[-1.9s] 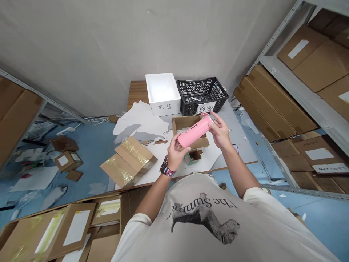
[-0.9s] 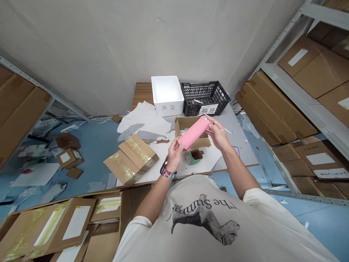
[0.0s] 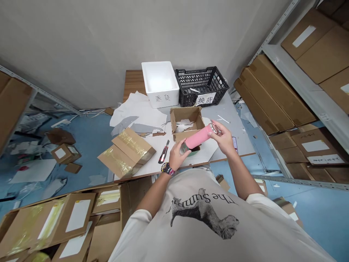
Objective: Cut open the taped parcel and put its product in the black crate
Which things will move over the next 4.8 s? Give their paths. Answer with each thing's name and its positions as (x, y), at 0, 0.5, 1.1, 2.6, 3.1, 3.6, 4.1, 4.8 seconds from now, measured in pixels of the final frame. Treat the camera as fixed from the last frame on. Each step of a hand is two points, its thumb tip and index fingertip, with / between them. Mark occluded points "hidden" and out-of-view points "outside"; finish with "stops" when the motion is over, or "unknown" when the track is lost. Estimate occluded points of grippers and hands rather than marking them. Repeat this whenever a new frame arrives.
pink bottle with steel cap: (198, 138) (202, 141) (200, 142) (191, 151) (193, 142) (197, 71) (189, 88) hidden
small green product box: (191, 148) (190, 149) (190, 149) (190, 153) (193, 145) (195, 83) (187, 95) (189, 92)
left hand: (191, 151)/(187, 139) (192, 153)/(189, 146) (191, 153)/(190, 143) (190, 158)/(189, 147) (192, 150)/(192, 135) (196, 82)/(195, 68) (188, 95)/(187, 87) (187, 91)/(186, 83)
right hand: (208, 133)/(211, 121) (207, 141)/(208, 128) (203, 144)/(204, 132) (193, 157)/(191, 148) (198, 150)/(197, 135) (205, 79)/(202, 71) (194, 92)/(192, 89) (196, 96)/(195, 91)

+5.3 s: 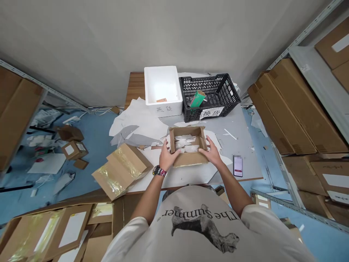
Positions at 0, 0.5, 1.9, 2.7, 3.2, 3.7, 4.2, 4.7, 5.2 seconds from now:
open cardboard box with packing paper: (188, 145) (191, 153) outside hidden hidden hidden hidden hidden hidden
taped cardboard parcel: (130, 162) (130, 162) (130, 162) (130, 162) (132, 164) (140, 155) (189, 152) (196, 156) (192, 158)
left hand: (178, 150)/(167, 139) (172, 153)/(173, 154) (282, 243)/(287, 227) (179, 183)/(180, 174) (128, 181)/(123, 172) (143, 173)/(135, 164) (178, 163)/(175, 155) (183, 156)/(182, 157) unknown
right hand: (200, 149)/(206, 136) (206, 153)/(206, 152) outside (223, 181)/(220, 172) (149, 172)/(146, 163) (152, 161)/(153, 151) (206, 148)/(207, 142) (207, 154)/(210, 146) (208, 157)/(207, 153)

